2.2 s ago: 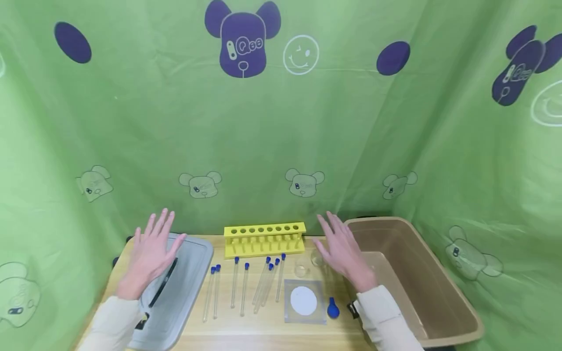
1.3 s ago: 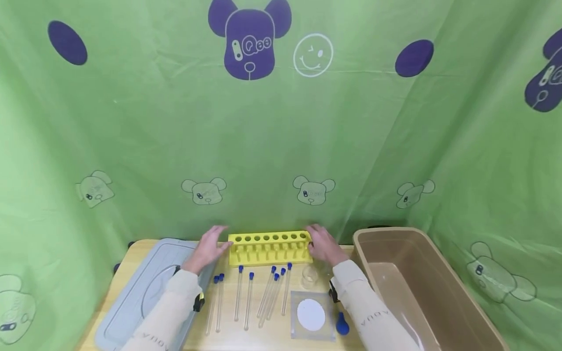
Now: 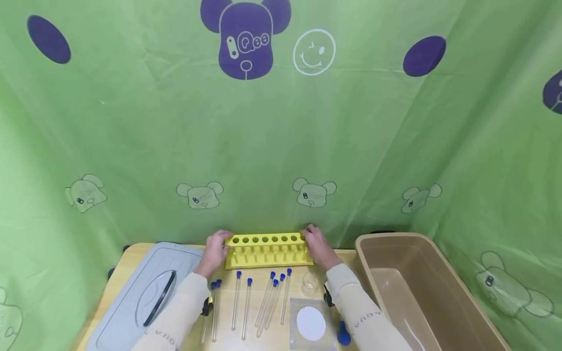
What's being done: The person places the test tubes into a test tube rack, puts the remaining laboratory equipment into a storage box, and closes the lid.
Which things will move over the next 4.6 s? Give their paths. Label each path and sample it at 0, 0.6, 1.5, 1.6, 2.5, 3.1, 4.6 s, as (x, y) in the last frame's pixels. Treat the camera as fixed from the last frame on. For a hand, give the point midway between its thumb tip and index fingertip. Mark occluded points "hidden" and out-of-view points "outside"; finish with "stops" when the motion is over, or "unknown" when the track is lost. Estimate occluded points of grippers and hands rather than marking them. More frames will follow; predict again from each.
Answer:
yellow test tube rack: (267, 250) (261, 248) (248, 318) (248, 327) outside (242, 344) (248, 334)
left hand: (246, 240) (232, 237) (214, 303) (211, 312) (204, 349) (209, 329) (212, 320)
right hand: (317, 237) (317, 233) (314, 301) (312, 310) (303, 348) (303, 331) (303, 269)

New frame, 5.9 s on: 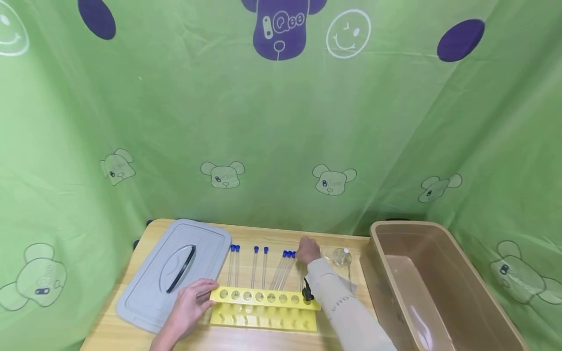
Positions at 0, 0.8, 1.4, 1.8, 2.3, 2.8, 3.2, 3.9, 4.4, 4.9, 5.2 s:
blue-capped test tube: (299, 273) (315, 249) (323, 272) (317, 286) (310, 300) stops
right hand: (314, 252) (330, 222) (343, 249) (336, 268) (327, 284) (324, 291) (324, 290) (324, 259) (306, 228) (309, 244) (311, 251)

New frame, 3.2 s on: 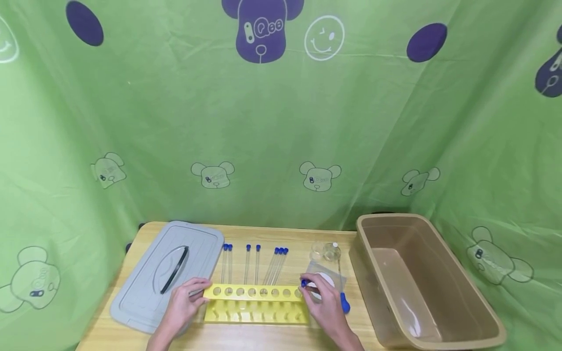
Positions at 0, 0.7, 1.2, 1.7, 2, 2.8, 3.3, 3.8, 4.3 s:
blue-capped test tube: (278, 269) (278, 269) (278, 269) (278, 269) (278, 269) (284, 267) (287, 248) (293, 236) (294, 266)
right hand: (313, 281) (311, 251) (295, 223) (299, 240) (302, 247) (297, 245) (298, 222) (307, 213) (311, 245)

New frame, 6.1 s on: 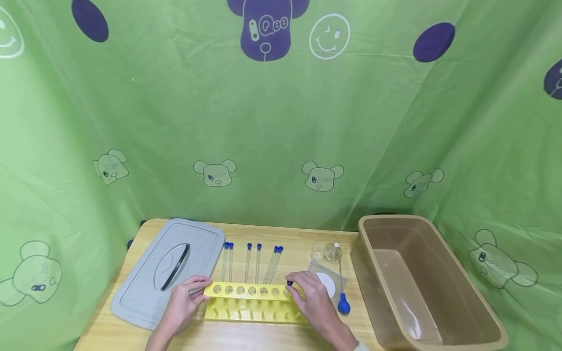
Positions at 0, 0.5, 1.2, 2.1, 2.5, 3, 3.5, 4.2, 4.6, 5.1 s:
blue-capped test tube: (274, 267) (274, 267) (274, 267) (274, 267) (275, 265) (280, 249) (280, 247) (277, 275) (276, 283) (275, 294)
right hand: (300, 282) (303, 269) (299, 238) (292, 249) (296, 246) (299, 226) (293, 221) (291, 257) (288, 267) (285, 279)

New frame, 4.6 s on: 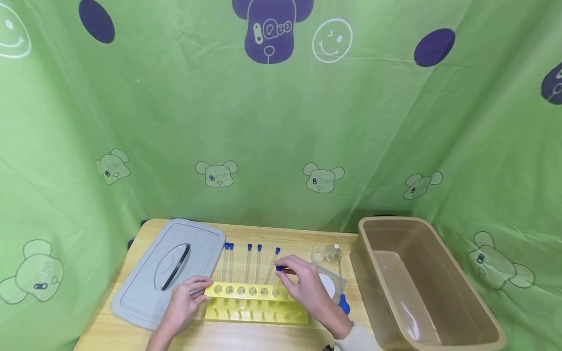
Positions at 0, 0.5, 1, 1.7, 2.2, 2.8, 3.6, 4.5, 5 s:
blue-capped test tube: (277, 284) (275, 294) stops
blue-capped test tube: (271, 267) (271, 267) (271, 267) (271, 267) (271, 267) (269, 269) (274, 257) (269, 245) (267, 270)
right hand: (289, 268) (286, 279) (285, 281) (296, 234) (295, 243) (288, 248) (289, 230) (286, 223) (280, 250)

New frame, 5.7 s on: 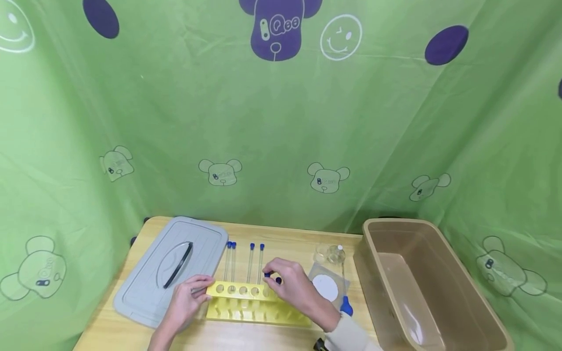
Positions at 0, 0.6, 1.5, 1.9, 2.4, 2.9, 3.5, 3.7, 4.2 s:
blue-capped test tube: (260, 266) (260, 266) (260, 266) (260, 266) (260, 266) (259, 267) (263, 265) (261, 259) (253, 237)
right hand: (277, 275) (276, 281) (286, 233) (281, 226) (278, 233) (274, 247) (272, 242) (272, 236) (261, 213)

